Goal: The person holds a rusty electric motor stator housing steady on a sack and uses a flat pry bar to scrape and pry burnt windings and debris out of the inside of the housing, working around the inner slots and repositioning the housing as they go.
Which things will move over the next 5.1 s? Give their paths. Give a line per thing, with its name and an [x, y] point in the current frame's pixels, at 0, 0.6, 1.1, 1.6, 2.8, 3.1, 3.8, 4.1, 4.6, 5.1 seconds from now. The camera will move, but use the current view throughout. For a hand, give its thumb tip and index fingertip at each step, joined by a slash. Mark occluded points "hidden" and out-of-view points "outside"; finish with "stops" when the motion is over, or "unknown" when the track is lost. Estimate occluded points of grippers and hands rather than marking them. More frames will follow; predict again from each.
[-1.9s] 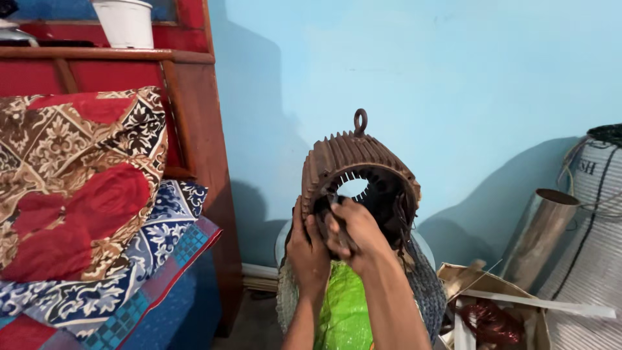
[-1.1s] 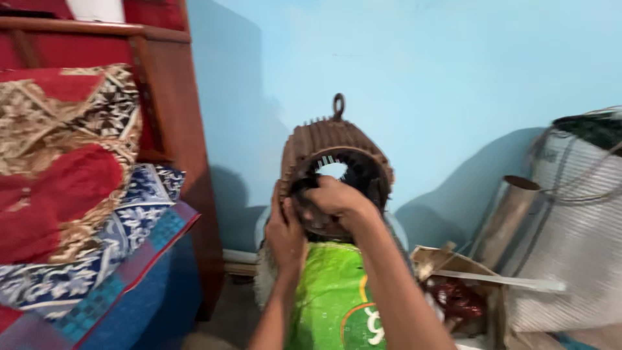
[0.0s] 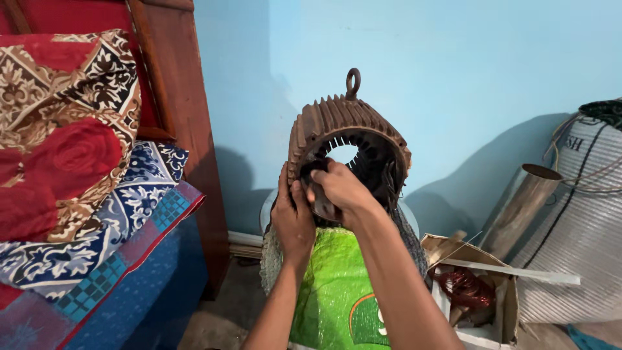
rusty motor stator housing: [348, 158] [339, 163] [347, 175] [349, 191] [338, 170] [343, 168] [349, 167] [347, 175] [348, 175] [344, 168]
flat metal pry bar: [320, 192] [328, 214] [338, 226] [337, 260] [310, 205] [334, 209] [322, 183] [331, 192] [327, 196] [319, 212]
left hand: [296, 184]/[287, 167] [290, 186]/[282, 169] [298, 199]/[287, 179] [296, 211]/[287, 188] [287, 194]/[279, 176] [293, 191]/[283, 173] [294, 196]/[284, 175] [294, 198]/[285, 179] [293, 202]/[280, 180] [288, 199]/[279, 180]
right hand: [316, 174]/[314, 177] [318, 193]/[317, 178] [331, 216]/[321, 199] [329, 253]/[321, 216] [310, 179]/[305, 180] [325, 186]/[317, 182] [317, 170]/[324, 183] [333, 178]/[335, 181] [324, 184]/[322, 191] [307, 191]/[306, 187]

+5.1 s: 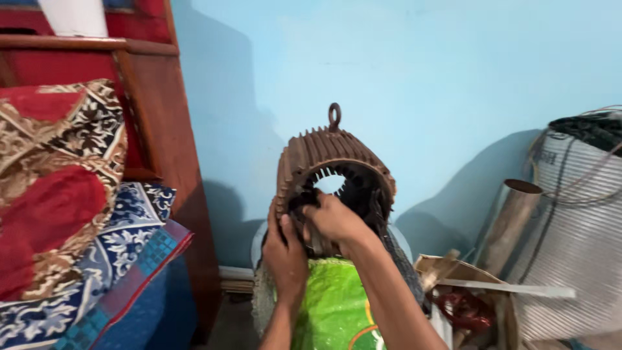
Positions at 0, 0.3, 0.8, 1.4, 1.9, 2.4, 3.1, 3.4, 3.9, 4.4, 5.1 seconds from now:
flat metal pry bar: [316, 228] [310, 212] [315, 219] [323, 227] [331, 213] [322, 204] [312, 207] [314, 217] [308, 216] [312, 209] [318, 226]
left hand: [286, 217]/[276, 201] [285, 206]/[274, 191] [287, 209]/[278, 193] [282, 207]/[274, 190] [279, 207]/[269, 191] [281, 207]/[271, 190] [282, 207]/[272, 191] [284, 207]/[273, 191] [283, 208]/[274, 192] [284, 210]/[275, 192] [285, 215]/[276, 198]
right hand: [303, 209]/[302, 206] [298, 202]/[295, 205] [311, 201]/[309, 204] [315, 220]/[305, 210] [334, 217]/[326, 207] [320, 193]/[322, 200] [300, 189]/[301, 202] [305, 198]/[303, 200] [303, 198]/[302, 200] [311, 189]/[313, 194] [310, 210]/[305, 211]

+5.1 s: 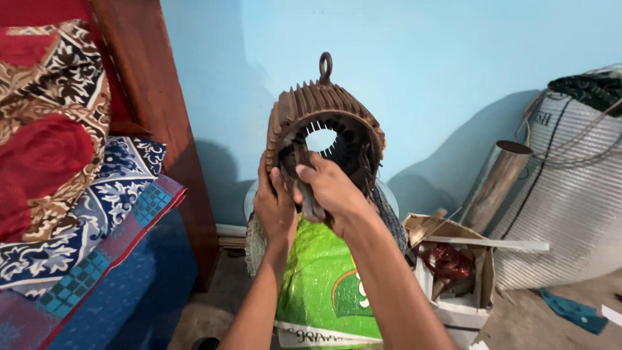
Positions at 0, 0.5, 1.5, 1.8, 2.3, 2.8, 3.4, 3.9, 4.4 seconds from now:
rusty motor stator housing: [324, 144] [326, 143] [332, 138] [333, 140] [335, 138] [336, 140] [341, 137] [342, 137] [339, 145]
flat metal pry bar: [306, 180] [326, 164] [316, 154] [324, 157] [323, 156] [328, 155] [330, 154] [328, 154] [356, 229]
left hand: [275, 169]/[266, 153] [277, 167]/[267, 151] [283, 163]/[272, 146] [284, 165]/[275, 150] [287, 166]/[275, 149] [289, 165]/[278, 149] [295, 164]/[284, 147] [295, 167]/[283, 151] [333, 246]/[332, 233]
right hand: [299, 165]/[294, 165] [324, 159]/[320, 159] [308, 144]/[309, 154] [318, 149]/[320, 157] [313, 144]/[321, 158] [321, 149]/[333, 163] [319, 140]/[328, 152] [314, 138]/[316, 144] [371, 266]/[363, 235]

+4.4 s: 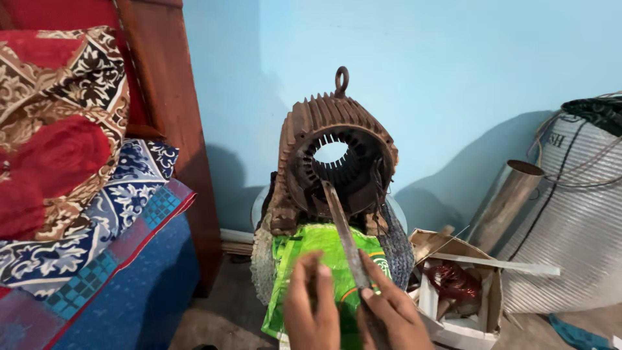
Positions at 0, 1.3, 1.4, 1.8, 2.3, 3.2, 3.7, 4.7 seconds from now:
rusty motor stator housing: [334, 161] [325, 160] [323, 159] [322, 161] [324, 161] [322, 161] [319, 160] [315, 160]
flat metal pry bar: [349, 248] [321, 180] [324, 188] [321, 182] [320, 182] [316, 187] [313, 174] [310, 186]
left hand: [322, 266]/[322, 252] [343, 223]/[316, 182] [347, 229]/[317, 186] [333, 228]/[313, 183] [323, 232]/[315, 184] [330, 234]/[309, 188] [327, 218]/[308, 177] [315, 243]/[305, 193]
right hand: [362, 288]/[356, 254] [321, 95]/[326, 87] [319, 96]/[323, 99] [318, 90]/[324, 75] [314, 96]/[316, 98] [358, 179]/[377, 170] [356, 180]/[374, 170] [353, 180]/[371, 170]

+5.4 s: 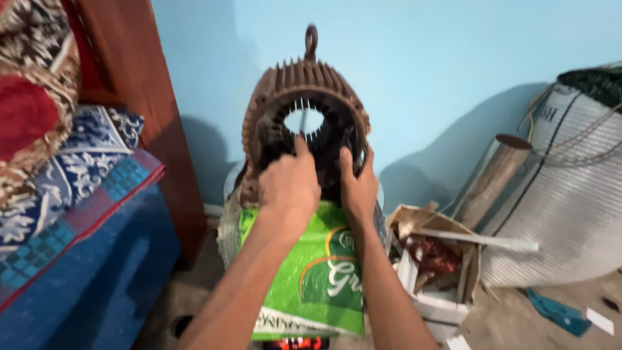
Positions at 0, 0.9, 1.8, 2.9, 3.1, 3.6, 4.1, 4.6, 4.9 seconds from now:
flat metal pry bar: [301, 131] [305, 147] [305, 148] [304, 146] [305, 155] [309, 135] [315, 144] [316, 140] [317, 146]
left hand: [308, 182]/[294, 146] [318, 188]/[300, 150] [314, 200]/[302, 155] [318, 196]/[302, 151] [320, 196]/[299, 154] [323, 190]/[303, 145] [333, 185]/[312, 149] [334, 180]/[312, 149] [343, 167]/[320, 162]

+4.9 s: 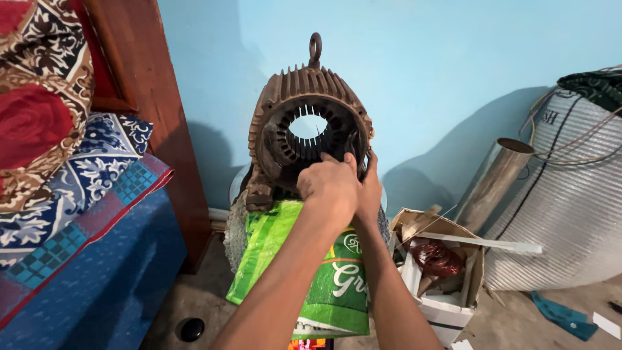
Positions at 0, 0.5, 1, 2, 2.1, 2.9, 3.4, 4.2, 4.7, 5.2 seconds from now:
flat metal pry bar: [322, 151] [320, 145] [317, 147] [322, 158] [323, 171] [320, 167] [323, 156] [327, 154] [331, 148] [329, 145]
left hand: [347, 171]/[325, 167] [335, 187]/[316, 151] [334, 178]/[315, 156] [334, 198]/[317, 162] [329, 216]/[312, 171] [321, 182]/[316, 150] [338, 183]/[317, 154] [339, 189]/[321, 155] [355, 172]/[330, 154] [347, 185]/[323, 158]
right hand: [347, 158]/[364, 149] [346, 157]/[365, 149] [343, 156]/[363, 147] [341, 158]/[361, 150] [343, 159]/[361, 150] [345, 157]/[363, 148] [340, 160]/[364, 150] [361, 160]/[364, 147] stops

